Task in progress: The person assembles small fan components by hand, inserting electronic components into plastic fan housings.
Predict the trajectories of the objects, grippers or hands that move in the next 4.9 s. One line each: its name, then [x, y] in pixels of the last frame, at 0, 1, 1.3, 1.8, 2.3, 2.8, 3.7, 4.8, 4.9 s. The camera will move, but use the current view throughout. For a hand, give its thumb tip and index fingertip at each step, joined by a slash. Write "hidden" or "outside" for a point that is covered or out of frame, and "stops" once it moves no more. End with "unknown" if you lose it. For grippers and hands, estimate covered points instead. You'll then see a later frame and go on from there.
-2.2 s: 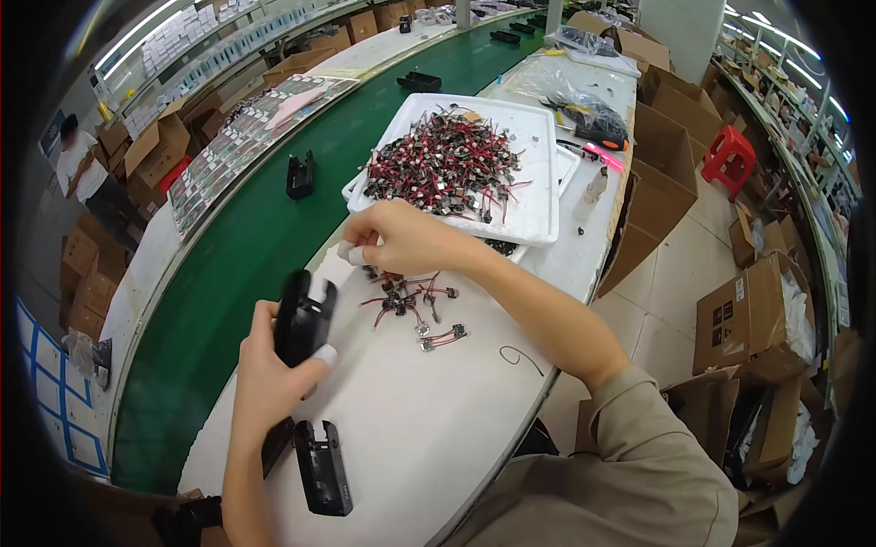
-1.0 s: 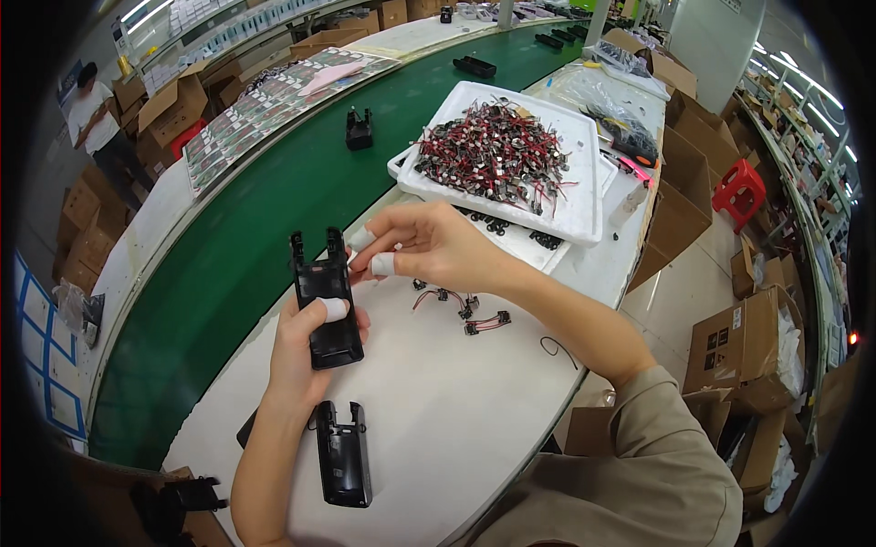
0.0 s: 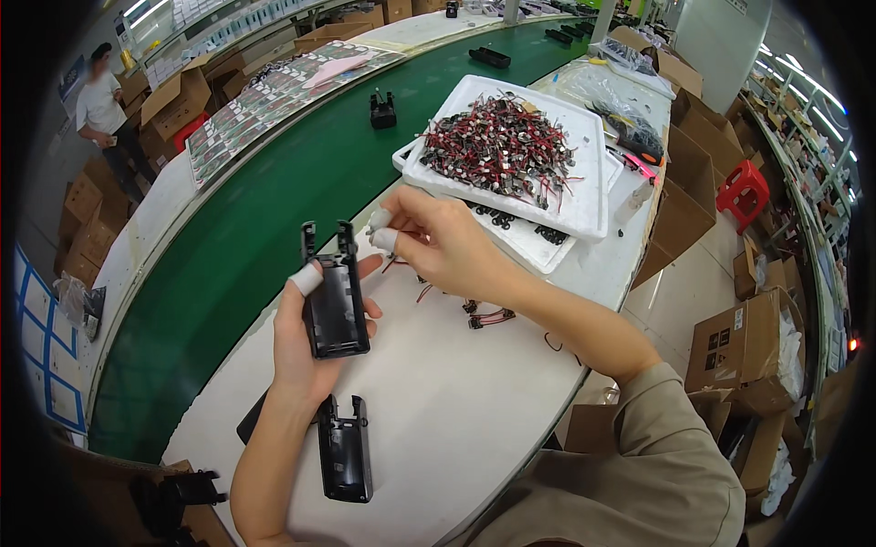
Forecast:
black plastic fan housing: [335, 298] [370, 318] [372, 319] [365, 314] [369, 313] [363, 309] [344, 139] [378, 120] [378, 120]
black plastic fan housing: [253, 420] [253, 420] [253, 420] [253, 420] [253, 420] [253, 420] [253, 420] [317, 256] [331, 246]
small component with red wires: [372, 235] [389, 267] [389, 269] [381, 259] [379, 264] [368, 264] hidden hidden hidden
left hand: [304, 264]/[354, 250] [349, 274]/[400, 289] [354, 274]/[400, 292] [347, 267]/[393, 300] [344, 263]/[392, 287] [329, 266]/[389, 276] [336, 141]/[335, 158] [298, 251]/[321, 241] [300, 232]/[346, 218]
right hand: [387, 233]/[387, 223] [393, 274]/[386, 224] [392, 279]/[387, 227] [388, 269]/[393, 202] [387, 273]/[389, 207] [382, 261]/[382, 206] [387, 249]/[382, 224] [421, 250]/[398, 243] [422, 237]/[400, 232]

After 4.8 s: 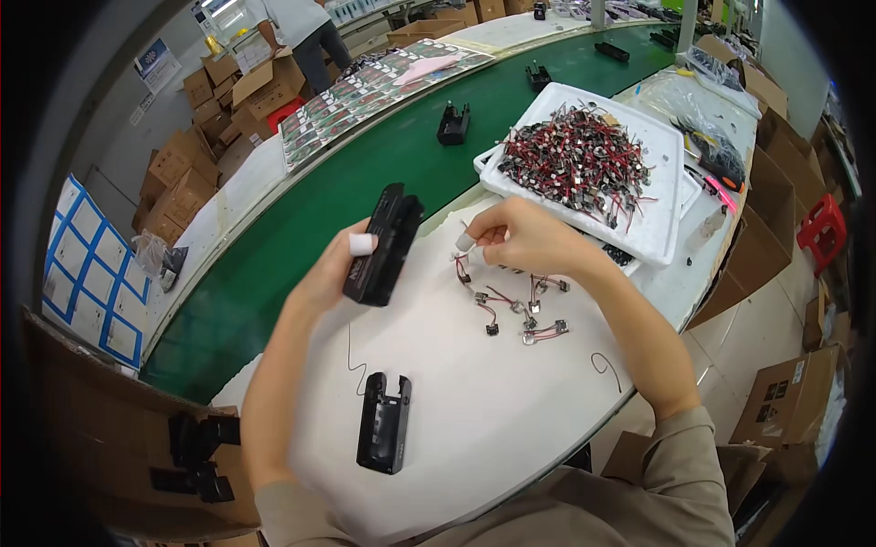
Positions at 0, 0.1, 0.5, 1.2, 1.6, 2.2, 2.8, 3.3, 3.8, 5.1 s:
black plastic fan housing: [383, 248] [398, 240] [410, 247] [432, 266] [428, 272] [433, 273] [433, 276] [425, 221] [420, 140] [431, 134]
black plastic fan housing: [383, 425] [383, 425] [383, 425] [383, 425] [383, 425] [383, 425] [383, 425] [383, 425] [383, 425] [403, 212]
small component with red wires: [463, 267] [462, 259] [471, 217] [465, 216] [459, 228] [458, 233] [454, 234] hidden hidden hidden
left hand: [371, 240]/[396, 232] [376, 223]/[422, 214] [394, 211]/[442, 220] [419, 217]/[472, 239] [425, 221]/[473, 250] [430, 222]/[478, 255] [442, 256]/[474, 241] [416, 193]/[435, 204] [405, 133]/[394, 146] [406, 238]/[379, 176]
right hand: [487, 252]/[468, 243] [490, 240]/[471, 233] [480, 215]/[472, 216] [470, 212]/[473, 209] [468, 232]/[479, 205] [468, 240]/[468, 219] [466, 241]/[468, 214] [475, 215]/[481, 168] [457, 229]/[453, 202] [487, 229]/[480, 221]

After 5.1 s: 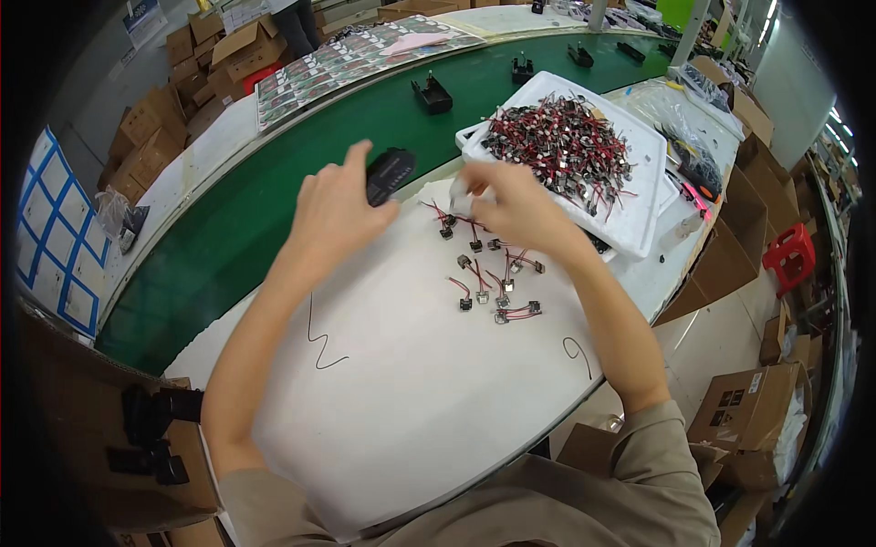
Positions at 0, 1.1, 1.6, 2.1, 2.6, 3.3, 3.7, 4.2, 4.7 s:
black plastic fan housing: [386, 176] [440, 202] [442, 206] [444, 205] [442, 213] [454, 138] [438, 99] [461, 88] [461, 88]
small component with red wires: [458, 201] [468, 180] [466, 182] [464, 184] [466, 188] hidden hidden hidden hidden
left hand: [385, 204]/[365, 137] [465, 236]/[440, 197] [464, 242]/[448, 192] [463, 243]/[450, 184] [463, 260]/[457, 193] [435, 143]/[447, 141] [423, 91]/[421, 106] [315, 241]/[298, 202] [201, 424]/[174, 368]
right hand: [470, 204]/[464, 195] [471, 191]/[476, 164] [468, 192]/[485, 154] [468, 193]/[484, 154] [470, 193]/[481, 153] [473, 152]/[496, 121] [466, 177]/[473, 140] [464, 185]/[466, 169] [472, 212]/[454, 204]

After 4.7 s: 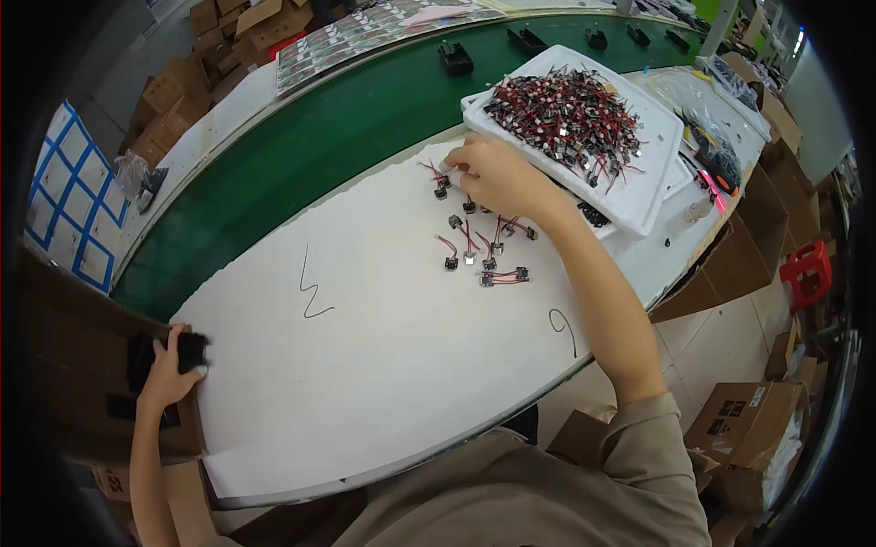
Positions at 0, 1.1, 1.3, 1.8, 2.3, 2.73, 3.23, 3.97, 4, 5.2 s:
black plastic fan housing: [188, 351] [380, 125] [371, 138] [399, 158] [417, 187] [424, 187] [415, 177] [448, 60] [451, 59] [473, 45]
small component with red wires: [445, 178] [460, 183] [463, 184] [466, 145] [453, 148] [461, 147] [455, 143] hidden hidden hidden
left hand: [199, 374]/[178, 319] [426, 137]/[396, 130] [419, 122]/[408, 139] [444, 169]/[436, 130] [426, 152]/[462, 150] [435, 147]/[473, 169] [422, 133]/[461, 171] [432, 58]/[422, 73] [434, 57]/[423, 71] [167, 341]/[141, 348]
right hand: [470, 176]/[453, 167] [481, 183]/[486, 167] [490, 206]/[481, 186] [476, 151]/[464, 139] [465, 148]/[472, 101] [466, 149]/[478, 106] [460, 143]/[475, 109] [460, 138]/[464, 111] [461, 138]/[465, 112] [459, 204]/[441, 183]

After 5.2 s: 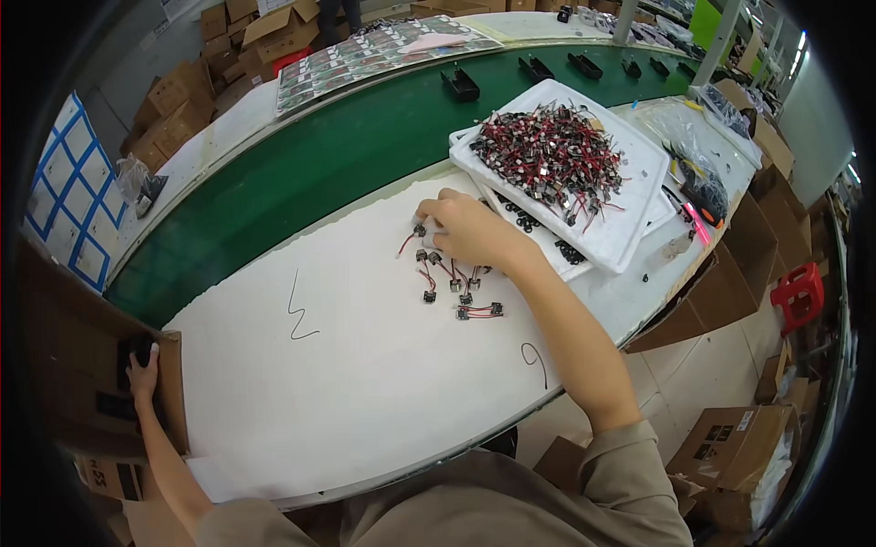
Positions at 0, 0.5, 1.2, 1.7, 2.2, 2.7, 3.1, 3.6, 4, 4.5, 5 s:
black plastic fan housing: [137, 353] [238, 343] [343, 209] [371, 205] [379, 216] [378, 217] [373, 199] [435, 95] stops
black plastic fan housing: hidden [241, 428] [305, 348] [305, 348] [305, 348] [305, 348] [305, 348] [305, 348] [305, 348] [333, 293] [301, 273]
black plastic fan housing: hidden hidden [333, 343] [333, 343] [333, 343] [333, 343] [333, 343] [333, 343] [333, 343] [352, 289] [344, 293]
small component with red wires: [416, 234] [411, 235] [427, 191] [438, 163] [422, 180] [420, 192] [415, 185] hidden hidden hidden hidden
small component with red wires: hidden hidden hidden hidden hidden hidden hidden hidden hidden [433, 233] [443, 216]
left hand: [155, 348]/[129, 352] [253, 361]/[227, 341] [377, 244]/[354, 199] [424, 218]/[409, 183] [420, 231]/[429, 187] [412, 239]/[429, 191] [400, 192]/[421, 197] [430, 87]/[423, 105] [356, 224]/[330, 193] [334, 328]/[325, 238] [339, 275]/[331, 218]
right hand: [438, 237]/[422, 216] [438, 233]/[434, 221] [446, 195]/[438, 182] [444, 170]/[444, 157] [435, 191]/[441, 168] [434, 202]/[429, 178] [424, 201]/[443, 148] [439, 182]/[441, 152] [456, 181]/[455, 169] [453, 236]/[434, 219] [443, 210]/[448, 204]

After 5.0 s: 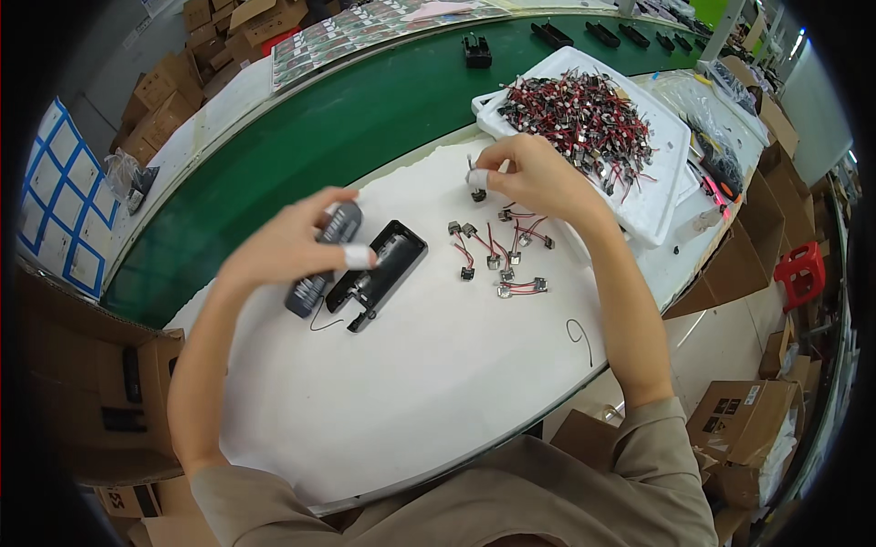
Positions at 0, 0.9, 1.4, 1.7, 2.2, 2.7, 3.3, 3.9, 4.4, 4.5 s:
black plastic fan housing: [323, 257] [404, 176] [417, 191] [429, 187] [431, 195] [437, 196] [439, 199] [443, 203] [429, 189] [432, 196]
small component with red wires: [476, 187] [469, 139] [455, 149] [468, 144] [480, 150] [482, 156] [482, 164] [479, 166] [460, 158] [465, 160]
left hand: [367, 256]/[350, 193] [387, 111]/[424, 130] [417, 126]/[454, 139] [436, 128]/[469, 149] [437, 134]/[473, 166] [439, 134]/[474, 164] [441, 139]/[481, 163] [442, 148]/[482, 179] [427, 135]/[475, 165] [432, 138]/[472, 173]
right hand: [478, 180]/[480, 175] [473, 133]/[468, 138] [470, 152]/[466, 136] [479, 154]/[479, 132] [475, 154]/[501, 114] [474, 159]/[500, 124] [472, 163]/[496, 127] [471, 171]/[488, 130] [464, 168]/[479, 116] [467, 167]/[484, 118]

